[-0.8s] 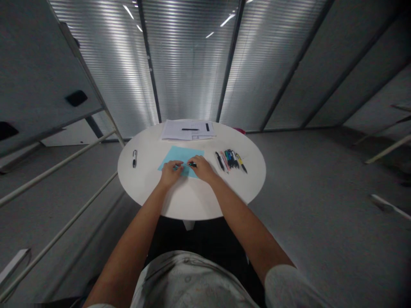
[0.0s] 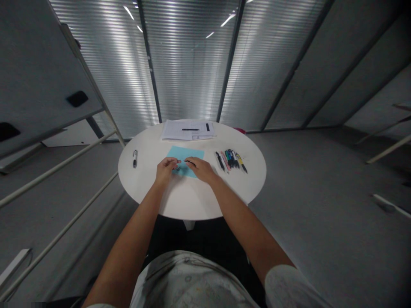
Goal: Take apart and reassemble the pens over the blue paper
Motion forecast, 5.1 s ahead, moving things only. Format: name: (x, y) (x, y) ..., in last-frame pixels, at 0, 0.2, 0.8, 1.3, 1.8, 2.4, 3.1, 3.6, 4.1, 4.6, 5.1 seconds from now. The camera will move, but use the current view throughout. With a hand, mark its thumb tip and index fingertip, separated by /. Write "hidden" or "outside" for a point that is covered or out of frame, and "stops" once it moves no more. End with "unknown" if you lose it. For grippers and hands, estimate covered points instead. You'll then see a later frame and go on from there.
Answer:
teal and black pen: (192, 163) (191, 164) (191, 165) (197, 153) (192, 161) (193, 162) (192, 165) (196, 161) (192, 165) (194, 164) (189, 168)
left hand: (177, 161)/(176, 161) (179, 163)/(178, 162) (182, 164)/(182, 164) (178, 169)/(178, 168) (183, 171)/(183, 172) (184, 171)/(185, 171) (180, 165)/(179, 164) (180, 166)/(180, 170) (180, 166)/(179, 164) (182, 167)/(180, 166) (181, 169)/(180, 167)
right hand: (187, 163)/(183, 162) (186, 164)/(182, 163) (185, 166)/(182, 162) (194, 155)/(192, 153) (189, 162)/(187, 161) (188, 163)/(187, 161) (187, 166)/(183, 163) (188, 166)/(184, 164) (186, 166)/(182, 164) (185, 166)/(181, 166) (190, 169)/(185, 168)

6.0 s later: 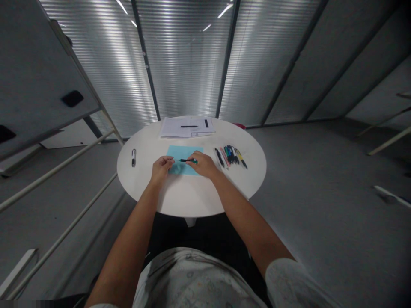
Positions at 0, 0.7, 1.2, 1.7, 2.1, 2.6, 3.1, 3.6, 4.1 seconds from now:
left hand: (175, 160)/(173, 159) (176, 162)/(175, 160) (178, 164)/(177, 163) (179, 166)/(177, 164) (179, 165)/(178, 165) (180, 166)/(178, 166) (182, 170)/(179, 167) stops

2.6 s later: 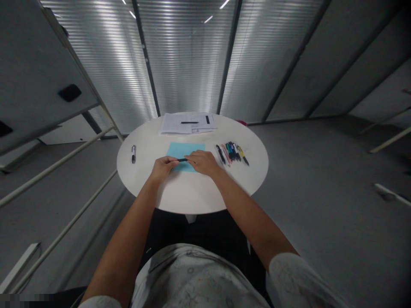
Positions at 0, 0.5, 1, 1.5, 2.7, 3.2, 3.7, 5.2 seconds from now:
teal and black pen: (185, 159) (188, 162) (188, 164) (189, 162) (192, 154) (212, 149) (214, 147) (211, 146)
left hand: (180, 162)/(178, 162) (182, 166)/(179, 163) (183, 167)/(180, 164) (182, 165)/(179, 163) (183, 164)/(180, 162) (185, 169)/(183, 165) stops
right hand: (188, 161)/(184, 159) (191, 165)/(190, 165) (191, 164)/(191, 165) (192, 162)/(193, 159) (204, 138)/(198, 148) (227, 137)/(222, 141) (230, 135)/(223, 141) (209, 143)/(208, 146)

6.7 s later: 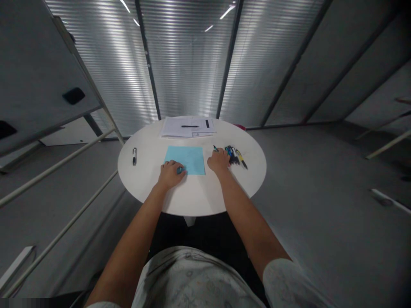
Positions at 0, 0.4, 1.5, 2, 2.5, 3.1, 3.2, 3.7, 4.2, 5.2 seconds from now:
white pen with black grip: (134, 156) (134, 156) (140, 153) (192, 153) (189, 154) (187, 156) stops
left hand: (185, 172)/(183, 168) (185, 172)/(183, 168) (140, 159)/(141, 158) (180, 159)/(182, 158) (175, 158)/(175, 158) stops
right hand: (213, 157)/(213, 154) (212, 159)/(212, 157) (204, 158)/(200, 156) (206, 144)/(203, 151) (202, 147)/(202, 152) (200, 153)/(200, 153) (200, 153)/(201, 154) (199, 153)/(200, 152) (198, 156)/(198, 153) (195, 152)/(199, 155)

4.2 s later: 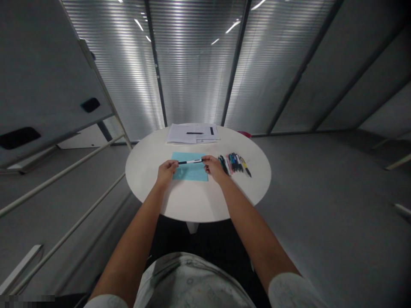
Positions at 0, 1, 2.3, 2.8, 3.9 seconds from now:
white pen with black grip: (191, 161) (190, 162) (189, 160) (189, 163) (206, 155)
right hand: (203, 163)/(203, 159) (200, 159)/(203, 161) (198, 162)/(200, 159) (198, 161)/(197, 162) (216, 149)/(216, 148)

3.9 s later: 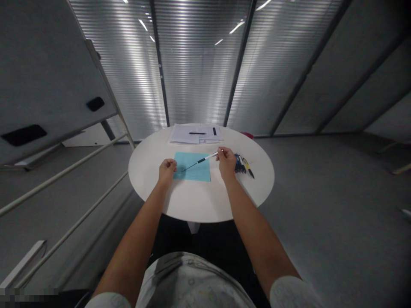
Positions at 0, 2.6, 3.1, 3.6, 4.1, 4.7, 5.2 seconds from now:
white pen with black grip: (209, 156) (203, 163) (205, 164) (208, 158) (203, 164) (204, 163) (195, 165)
left hand: (176, 163)/(175, 163) (172, 166)/(172, 161) (173, 167)/(173, 162) (174, 168)/(176, 163) (173, 168)/(177, 164) (174, 168)/(178, 165) (192, 173)/(192, 170)
right hand: (219, 149)/(219, 149) (211, 165)/(204, 157) (210, 163)/(206, 159) (210, 160)/(208, 156) (204, 167)/(205, 167) (206, 166)/(207, 166) (192, 168)/(193, 167)

